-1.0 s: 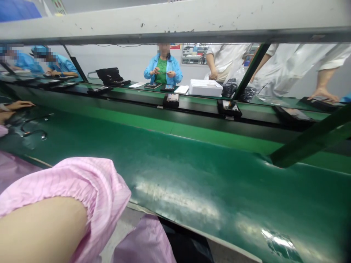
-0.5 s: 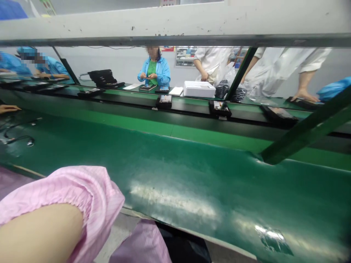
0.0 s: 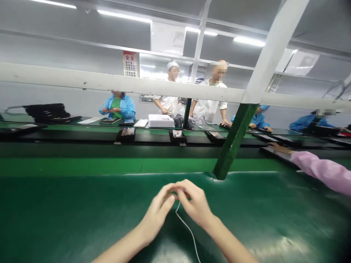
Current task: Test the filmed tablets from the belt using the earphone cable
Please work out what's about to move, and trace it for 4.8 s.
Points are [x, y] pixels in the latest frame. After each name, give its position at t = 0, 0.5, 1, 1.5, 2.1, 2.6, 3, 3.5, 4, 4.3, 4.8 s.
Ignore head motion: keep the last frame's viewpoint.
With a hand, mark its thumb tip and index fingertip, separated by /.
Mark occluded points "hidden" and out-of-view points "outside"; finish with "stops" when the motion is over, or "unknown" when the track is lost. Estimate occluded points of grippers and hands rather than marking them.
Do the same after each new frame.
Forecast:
white earphone cable: [180, 217] [171, 199] [165, 190] [169, 175] [161, 169] [159, 171] [165, 178] [166, 187] stops
left hand: [170, 196]/[173, 186] [172, 192]/[172, 189] [163, 187]/[167, 185] [154, 179]/[154, 172] [134, 169]/[137, 162] [135, 167]/[138, 164] [151, 183]/[154, 174] [152, 183]/[153, 178] stops

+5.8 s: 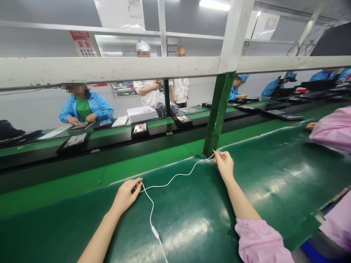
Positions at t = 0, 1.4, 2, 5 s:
white earphone cable: [157, 186] [157, 187] [157, 187] [144, 229]

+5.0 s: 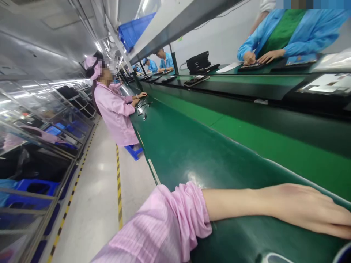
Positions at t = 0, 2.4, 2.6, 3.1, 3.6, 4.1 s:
white earphone cable: [277, 256] hidden hidden outside outside outside

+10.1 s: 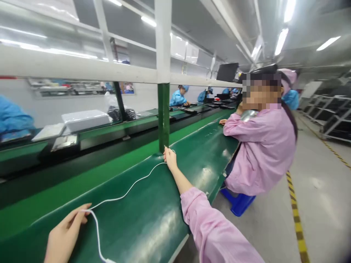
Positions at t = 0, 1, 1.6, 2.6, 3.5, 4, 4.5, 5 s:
white earphone cable: [110, 200] hidden [127, 195] [122, 198] [118, 198] [122, 199] [125, 199] [125, 199]
left hand: [89, 203]/[90, 208] [82, 203]/[90, 201] [107, 214]/[105, 217] [97, 212]/[101, 214] [93, 214]/[96, 218] [95, 212]/[99, 215] [100, 212]/[99, 221] [101, 213]/[94, 231]

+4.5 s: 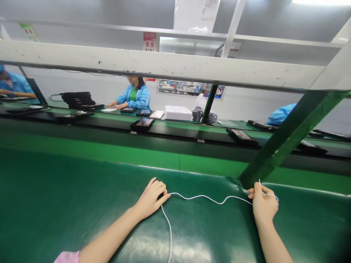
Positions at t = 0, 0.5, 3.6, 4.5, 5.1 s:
right hand: [254, 181]/[257, 188] [254, 180]/[256, 188] [255, 182]/[251, 184] [247, 186]/[246, 191] [271, 188]/[262, 185]

